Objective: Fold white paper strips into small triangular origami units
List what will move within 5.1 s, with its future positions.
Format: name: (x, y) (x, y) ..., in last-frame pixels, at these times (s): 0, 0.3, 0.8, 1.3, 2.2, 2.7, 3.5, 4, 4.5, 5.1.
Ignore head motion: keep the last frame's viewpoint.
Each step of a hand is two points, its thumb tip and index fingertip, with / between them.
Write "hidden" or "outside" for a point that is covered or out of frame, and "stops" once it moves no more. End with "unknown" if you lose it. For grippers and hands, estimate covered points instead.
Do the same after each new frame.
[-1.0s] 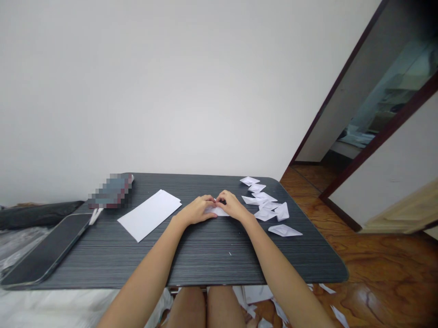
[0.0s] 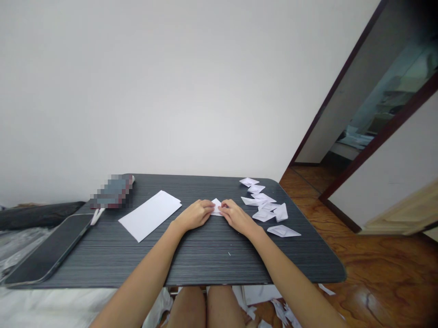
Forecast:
folded white origami paper: (216, 207) (216, 208) (216, 208) (215, 209) (212, 209) (214, 207) (213, 205) (214, 206) (212, 203) (212, 196)
left hand: (212, 213)/(216, 213) (210, 208)/(210, 211) (206, 204)/(204, 209) (208, 212)/(219, 214) (209, 208)/(208, 205) (208, 207)/(208, 209) (209, 204)/(210, 205) (207, 211)/(208, 213) (200, 206)/(201, 205) (201, 194)/(201, 192)
right hand: (222, 212)/(217, 212) (223, 208)/(223, 212) (225, 207)/(226, 208) (223, 207)/(217, 208) (218, 210)/(219, 206) (222, 208)/(218, 209) (223, 209)/(214, 210) (232, 218)/(221, 211) (219, 206)/(218, 204) (219, 201)/(219, 200)

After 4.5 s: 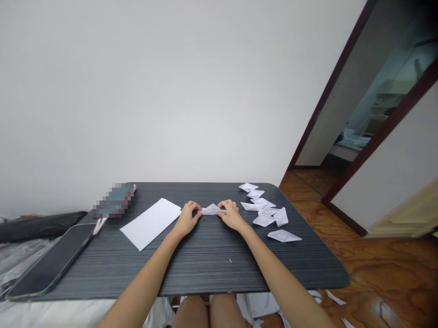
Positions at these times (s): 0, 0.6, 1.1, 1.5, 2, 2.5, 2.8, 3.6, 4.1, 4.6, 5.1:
folded white origami paper: (212, 210) (212, 202) (213, 206) (213, 201) (215, 207) (215, 209) (214, 204) (210, 201) (211, 198) (210, 199) (212, 204)
left hand: (201, 213)/(202, 212) (201, 200)/(201, 198) (203, 205)/(205, 204) (201, 204)/(204, 202) (204, 206)/(207, 203) (204, 207)/(207, 205) (203, 206)/(208, 203) (200, 204)/(202, 201) (201, 202)/(201, 200) (199, 201)/(201, 201) (205, 209)/(204, 211)
right hand: (220, 213)/(219, 210) (218, 207)/(219, 207) (218, 208)/(220, 208) (226, 201)/(220, 196) (226, 203)/(223, 201) (226, 205)/(222, 203) (227, 203)/(224, 201) (222, 202)/(219, 201) (221, 199)/(223, 198) (222, 199)/(222, 203) (222, 204)/(222, 207)

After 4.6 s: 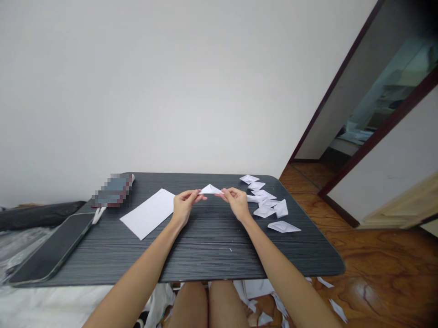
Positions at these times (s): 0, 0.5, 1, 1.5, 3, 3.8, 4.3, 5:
folded white origami paper: (210, 190) (212, 195) (211, 196) (214, 197) (217, 193) (213, 199) (211, 202) (206, 197)
left hand: (199, 192)/(201, 192) (205, 200)/(204, 202) (204, 201)/(201, 205) (208, 201)/(209, 198) (212, 201)/(215, 192) (208, 196)/(212, 189) (212, 197)/(210, 190) (210, 196)/(209, 191)
right hand: (223, 190)/(223, 194) (222, 195)/(222, 198) (223, 196)/(224, 199) (222, 193)/(224, 198) (216, 196)/(212, 198) (218, 196)/(211, 188) (215, 202)/(207, 197) (214, 204)/(210, 192)

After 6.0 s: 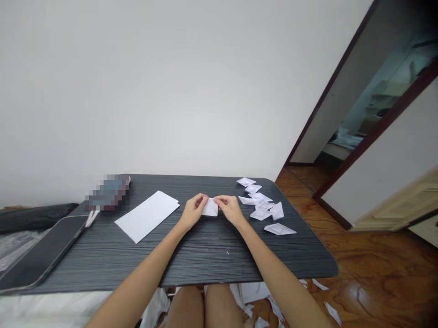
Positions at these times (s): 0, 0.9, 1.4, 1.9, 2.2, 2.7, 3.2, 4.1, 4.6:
left hand: (208, 200)/(209, 203) (212, 215)/(216, 206) (213, 217)/(215, 216) (211, 217)/(215, 217) (209, 215)/(214, 215) (205, 208)/(205, 210) (202, 206)/(204, 210) stops
right hand: (215, 200)/(212, 202) (217, 202)/(218, 202) (218, 214)/(214, 213) (215, 216)/(212, 215) (214, 213)/(211, 215) (218, 208)/(216, 211) (218, 210)/(217, 210) (214, 210)/(215, 212) (214, 208)/(217, 212)

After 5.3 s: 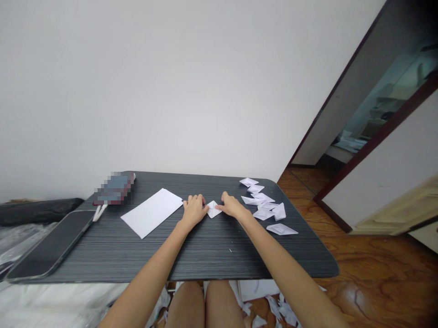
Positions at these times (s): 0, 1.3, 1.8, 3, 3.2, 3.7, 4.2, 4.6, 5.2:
left hand: (206, 205)/(204, 205) (211, 207)/(209, 203) (212, 206)/(211, 207) (207, 205)/(208, 208) (207, 206)/(207, 209) (210, 211)/(214, 214) (211, 210)/(215, 209) (211, 209)/(211, 214) (209, 208)/(209, 207)
right hand: (216, 208)/(221, 203) (223, 210)/(217, 203) (216, 207)/(214, 202) (216, 206)/(215, 206) (217, 209)/(218, 209) (220, 211)/(218, 215) (216, 213)/(216, 213) (217, 208)/(218, 212) (218, 208)/(219, 207)

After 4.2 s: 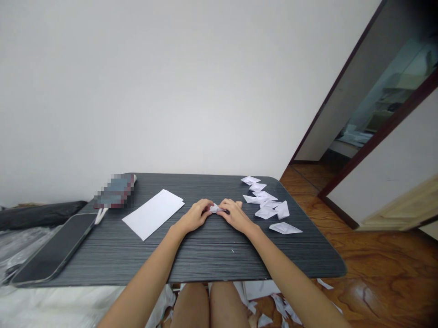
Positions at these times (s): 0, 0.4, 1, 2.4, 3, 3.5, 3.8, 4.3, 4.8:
folded white origami paper: (215, 209) (215, 207) (215, 208) (219, 208) (214, 204) (215, 199) (216, 200) (215, 199) (215, 205)
left hand: (212, 211)/(216, 209) (212, 210)/(212, 214) (210, 208)/(210, 208) (213, 212)/(218, 212) (212, 205)/(214, 207) (215, 204)/(218, 195) stops
right hand: (218, 213)/(217, 213) (218, 208)/(219, 212) (219, 208)/(221, 207) (225, 207)/(223, 204) (219, 204)/(218, 202) (221, 199)/(221, 197) (216, 205)/(216, 196) (219, 200)/(212, 196) (217, 202)/(211, 197)

